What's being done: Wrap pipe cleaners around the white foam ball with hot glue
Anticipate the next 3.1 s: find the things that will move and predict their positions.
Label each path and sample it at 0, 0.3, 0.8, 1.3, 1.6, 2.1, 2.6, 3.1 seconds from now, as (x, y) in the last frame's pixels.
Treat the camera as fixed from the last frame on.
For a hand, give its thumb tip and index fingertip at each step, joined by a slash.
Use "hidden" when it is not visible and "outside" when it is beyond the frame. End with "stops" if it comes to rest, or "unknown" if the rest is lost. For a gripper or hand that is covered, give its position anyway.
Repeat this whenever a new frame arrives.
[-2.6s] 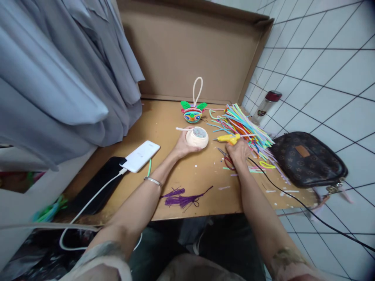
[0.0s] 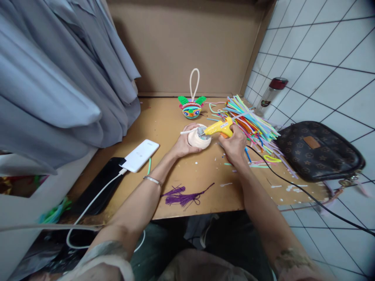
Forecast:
yellow hot glue gun: (221, 126) (221, 126) (222, 127) (221, 126) (223, 126) (227, 135) (231, 138) (231, 138)
right hand: (221, 135)/(225, 130) (221, 135)/(225, 131) (222, 135)/(226, 131) (221, 134)/(225, 131) (223, 133)/(227, 131) (225, 139)/(231, 137) (194, 137)/(191, 135) (206, 132)/(205, 134)

